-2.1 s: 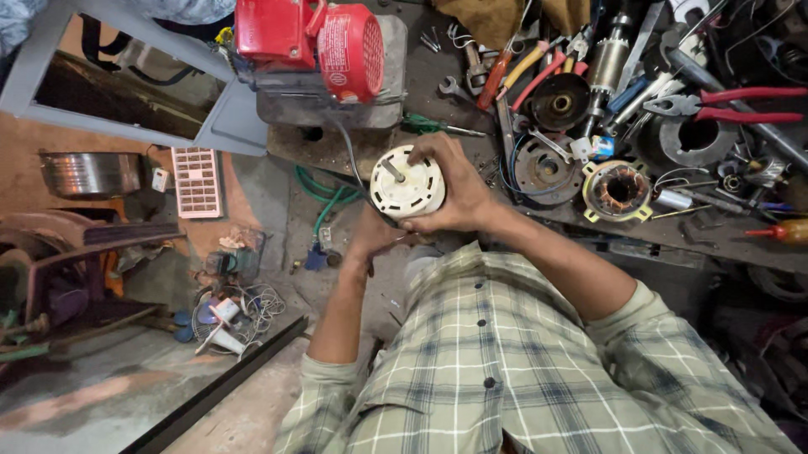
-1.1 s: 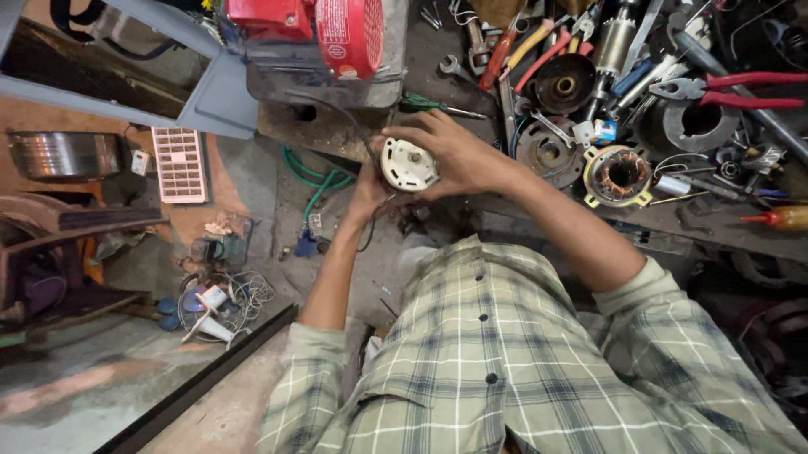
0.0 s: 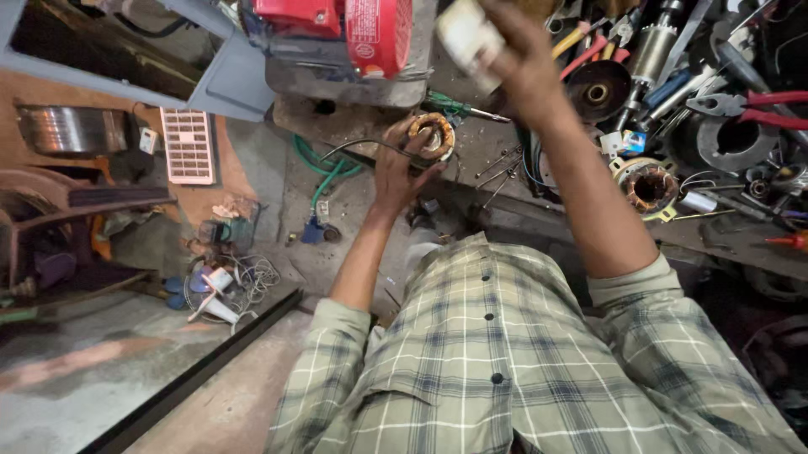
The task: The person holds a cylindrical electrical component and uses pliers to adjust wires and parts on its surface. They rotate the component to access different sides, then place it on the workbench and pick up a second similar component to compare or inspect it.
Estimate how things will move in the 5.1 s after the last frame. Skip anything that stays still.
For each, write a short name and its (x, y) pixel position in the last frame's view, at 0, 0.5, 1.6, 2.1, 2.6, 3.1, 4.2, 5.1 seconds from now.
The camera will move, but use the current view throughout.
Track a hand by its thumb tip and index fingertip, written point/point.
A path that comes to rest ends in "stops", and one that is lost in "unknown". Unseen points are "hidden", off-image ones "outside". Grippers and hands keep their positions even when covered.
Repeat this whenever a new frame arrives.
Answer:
white slotted motor end cap: (470, 40) (472, 75) (479, 68) stops
left hand: (441, 165)/(428, 128) (425, 208)/(426, 198) (441, 165)/(410, 116) (449, 166)/(414, 117) (442, 164)/(408, 119) (440, 165)/(405, 120) (444, 159)/(406, 116) (450, 160)/(411, 116)
right hand: (473, 57)/(474, 2) (472, 89)/(455, 51) (418, 131)/(443, 126) (426, 140)/(421, 125) (424, 145)/(417, 128) (434, 147)/(437, 132) (465, 149)/(466, 139) (433, 141)/(432, 124)

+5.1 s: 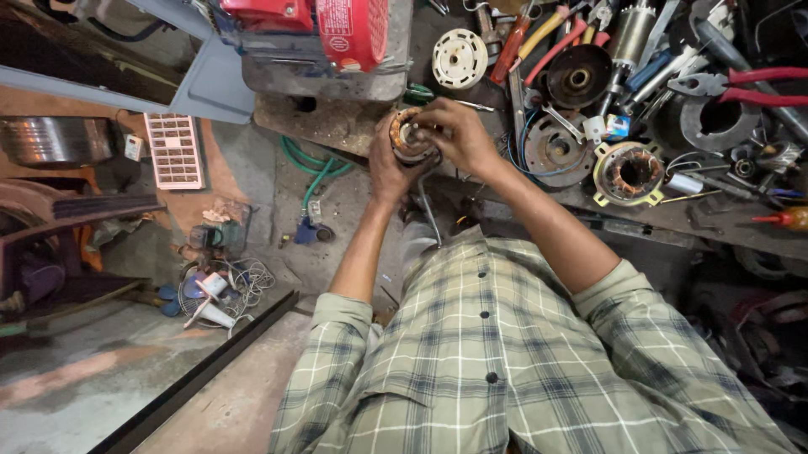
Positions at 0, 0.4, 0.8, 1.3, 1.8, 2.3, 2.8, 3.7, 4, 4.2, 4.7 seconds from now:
white slotted motor end cap: (460, 58) (460, 58) (460, 58) (460, 58) (460, 58) (460, 58) (460, 58) (427, 164) (428, 177) (432, 183) (446, 188)
motor body with copper windings and cable: (412, 135) (410, 134) (408, 133) (398, 139) (361, 168) (333, 180) (355, 187) (381, 172) (394, 169) (395, 173) (402, 178)
left hand: (438, 154)/(396, 111) (436, 154)/(397, 114) (429, 152)/(393, 111) (421, 162)/(376, 112) (307, 174)/(343, 125) (290, 184)/(320, 165) (309, 185)/(332, 166) (350, 166)/(365, 158) (377, 153)/(393, 143) (381, 155)/(395, 146) (385, 166)/(397, 159)
right hand: (419, 134)/(417, 118) (422, 140)/(420, 124) (415, 136)/(411, 114) (420, 189)/(440, 97) (400, 200)/(395, 127) (426, 201)/(405, 173) (409, 204)/(406, 191) (435, 209)/(432, 112) (424, 217)/(421, 125) (435, 223)/(428, 133) (440, 226)/(452, 141)

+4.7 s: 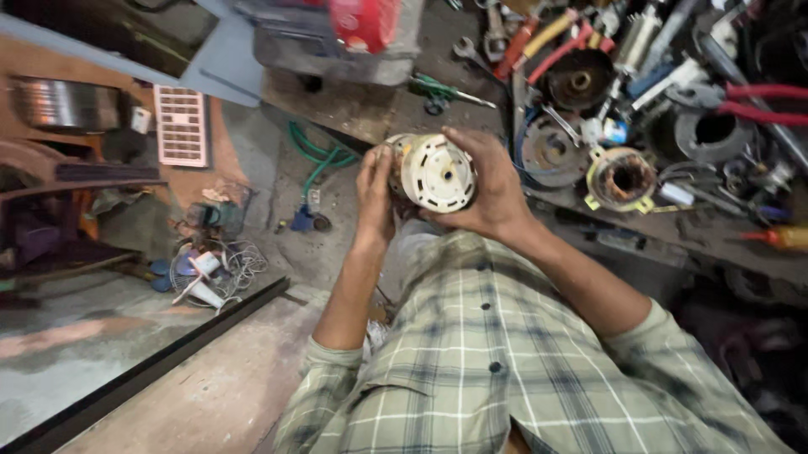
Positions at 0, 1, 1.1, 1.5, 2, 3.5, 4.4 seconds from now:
motor body with copper windings and cable: (400, 168) (427, 151) (425, 143) (428, 127) (432, 125) (423, 127) (425, 135)
left hand: (385, 153)/(397, 148) (423, 184)/(423, 137) (424, 201)/(418, 126) (423, 197)/(397, 91) (429, 197)/(403, 87) (419, 190)/(396, 91) (419, 198)/(391, 92)
right hand: (432, 216)/(450, 130) (427, 209)/(454, 136) (428, 206)/(449, 134) (414, 200)/(450, 123) (418, 202)/(447, 125) (415, 223)/(444, 120) (448, 182)/(448, 108)

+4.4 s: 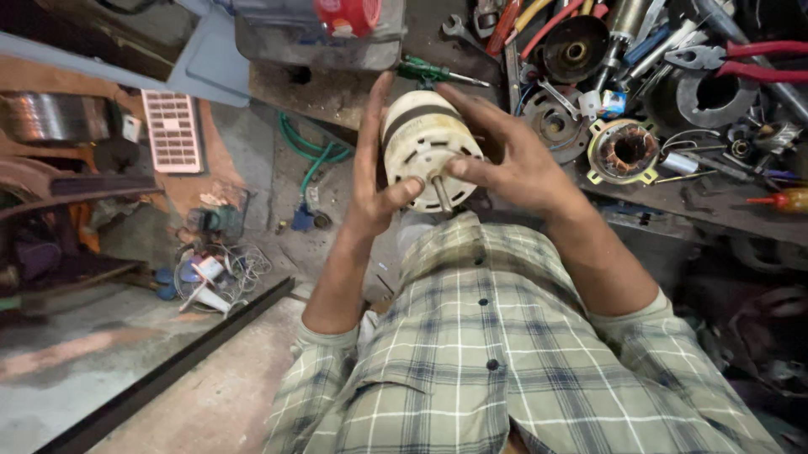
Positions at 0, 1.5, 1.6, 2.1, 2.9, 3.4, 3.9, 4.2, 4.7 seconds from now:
white slotted motor end cap: (431, 168) (440, 137) (444, 124) (437, 119) (430, 134) (430, 166) (440, 160) (443, 145) (442, 164)
motor body with copper windings and cable: (420, 119) (466, 139) (470, 132) (466, 128) (449, 132) (449, 132) (454, 126) (457, 141) (419, 140)
red-handled combination pliers: (732, 59) (720, 67) (729, 55) (581, 199) (494, 170) (519, 172) (502, 183) (522, 197) (703, 81)
left hand: (419, 184)/(382, 77) (408, 119)/(438, 109) (412, 113)/(442, 103) (407, 109)/(433, 97) (405, 122)/(428, 112) (408, 152)/(437, 112) (415, 147)/(432, 112) (419, 132)/(434, 110) (434, 161)/(414, 121)
right hand: (447, 166)/(441, 90) (686, 94)/(720, 27) (693, 91)/(734, 28) (548, 163)/(568, 163) (496, 182)/(511, 165) (523, 183)/(540, 175) (517, 190)/(537, 181) (519, 192)/(530, 191) (687, 108)/(729, 82)

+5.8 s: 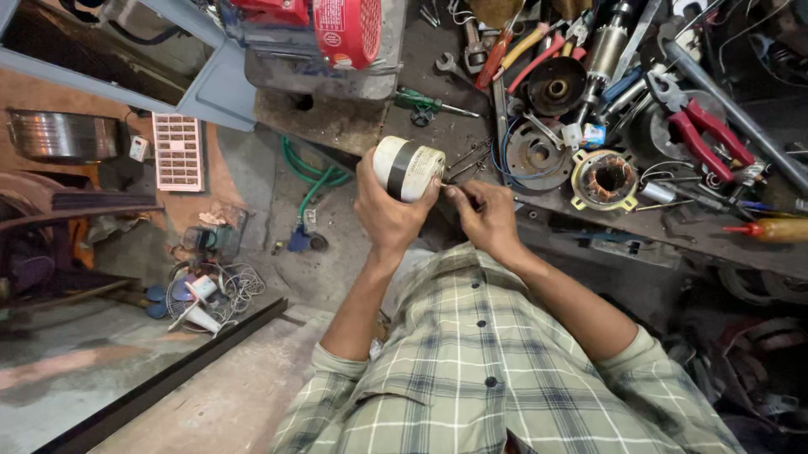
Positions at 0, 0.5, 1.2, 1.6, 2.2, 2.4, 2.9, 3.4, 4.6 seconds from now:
white slotted motor end cap: (424, 174) (423, 180) (436, 210) (397, 217) (393, 187) (407, 160) (400, 151) (399, 157) (435, 178)
motor body with copper windings and cable: (396, 164) (390, 170) (401, 208) (422, 225) (428, 191) (436, 179) (402, 166) (398, 169) (405, 173)
red-handled combination pliers: (694, 124) (694, 124) (694, 124) (694, 124) (742, 103) (547, 192) (498, 263) (461, 209) (689, 129)
left hand: (440, 180)/(378, 146) (426, 182)/(379, 156) (346, 208)/(396, 175) (372, 203)/(395, 199) (354, 180)/(386, 164) (377, 165)/(400, 151) (381, 160)/(370, 137) (383, 162)/(377, 135) (444, 185)/(395, 148)
right hand: (449, 191)/(454, 191) (443, 197)/(446, 196) (446, 247)/(426, 193) (534, 155)/(531, 105) (707, 130)/(738, 108) (534, 186)/(546, 186) (467, 219)/(487, 222) (465, 220)/(471, 199) (460, 190)/(468, 195)

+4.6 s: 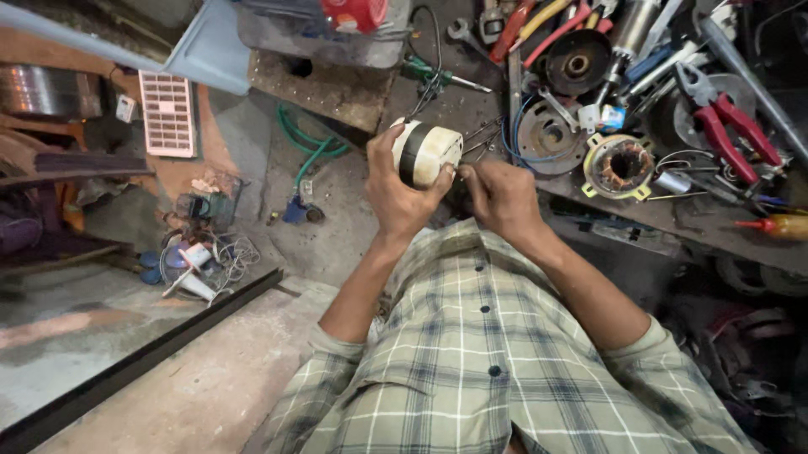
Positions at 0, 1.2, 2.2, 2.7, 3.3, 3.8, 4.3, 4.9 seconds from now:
white slotted motor end cap: (441, 158) (432, 167) (442, 183) (442, 175) (449, 197) (439, 162) stops
motor body with copper windings and cable: (409, 150) (405, 152) (417, 155) (418, 147) (427, 163) (407, 141) stops
left hand: (449, 165)/(400, 124) (445, 175)/(400, 137) (448, 208)/(432, 168) (447, 192)/(419, 155) (453, 222)/(439, 190) (448, 179)/(404, 146) (437, 175)/(398, 146) (445, 186)/(403, 149)
right hand: (465, 170)/(472, 175) (457, 182)/(470, 188) (450, 203)/(445, 198) (452, 189)/(446, 199) (450, 217)/(447, 219) (462, 189)/(455, 166) (447, 186)/(441, 183) (448, 181)/(443, 202)

